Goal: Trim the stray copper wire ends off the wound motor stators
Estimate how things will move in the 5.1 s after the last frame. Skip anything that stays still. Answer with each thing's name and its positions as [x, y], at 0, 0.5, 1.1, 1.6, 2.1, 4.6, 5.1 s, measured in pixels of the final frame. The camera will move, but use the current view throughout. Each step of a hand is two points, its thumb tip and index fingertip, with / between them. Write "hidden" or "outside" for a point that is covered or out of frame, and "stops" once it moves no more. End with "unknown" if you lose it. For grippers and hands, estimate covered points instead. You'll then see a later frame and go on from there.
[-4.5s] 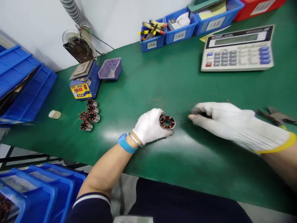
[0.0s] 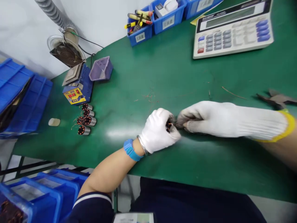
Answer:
green-handled cutting pliers: [278, 101] [278, 101] [278, 101] [278, 101] [278, 101] [176, 113] [178, 113]
copper-wound motor stator: [170, 125] [170, 127] [169, 119] [170, 119] [171, 133] [160, 131] [161, 131]
left hand: [198, 124]/[197, 121] [201, 130]/[197, 122] [203, 127]/[198, 112] [206, 125]/[199, 118] [180, 105]/[186, 114] [185, 113]/[188, 112] [186, 114]/[189, 113]
right hand: [212, 125]/[208, 126] [198, 130]/[210, 133] [205, 121]/[212, 126] unknown

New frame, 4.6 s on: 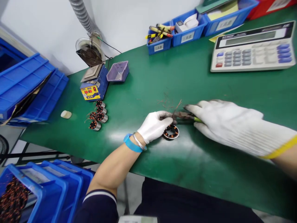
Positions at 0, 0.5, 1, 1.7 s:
green-handled cutting pliers: [188, 116] [190, 117] [210, 121] hidden
left hand: [198, 118]/[202, 117] [199, 118]/[203, 118] [205, 133]/[198, 109] [202, 140]/[200, 117]
right hand: [222, 118]/[217, 111] [222, 114]/[223, 112] [220, 132]/[223, 116] [227, 122]/[229, 122]

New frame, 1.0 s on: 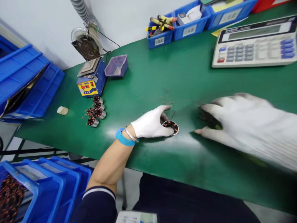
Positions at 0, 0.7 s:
left hand: [204, 129]/[198, 105] [201, 136]/[199, 113]
right hand: [218, 128]/[223, 113] [227, 119]/[228, 119]

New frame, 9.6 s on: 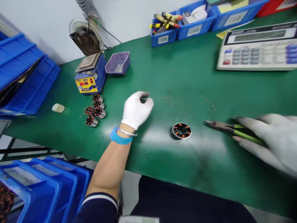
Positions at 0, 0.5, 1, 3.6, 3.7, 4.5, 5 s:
copper-wound motor stator: [181, 131] [180, 117] hidden hidden hidden hidden hidden
copper-wound motor stator: [98, 105] hidden hidden [181, 125] [183, 124] stops

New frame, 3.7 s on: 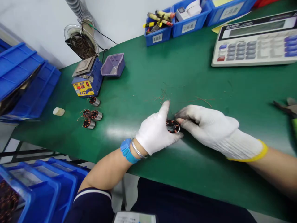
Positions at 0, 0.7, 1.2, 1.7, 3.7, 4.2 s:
copper-wound motor stator: [173, 126] [173, 127] [174, 127] [170, 126] [180, 117] [184, 139]
left hand: [210, 131]/[194, 99] [200, 134]/[203, 100] [210, 132]/[193, 96] [204, 133]/[199, 117] [208, 136]/[193, 137] [195, 104]/[194, 122]

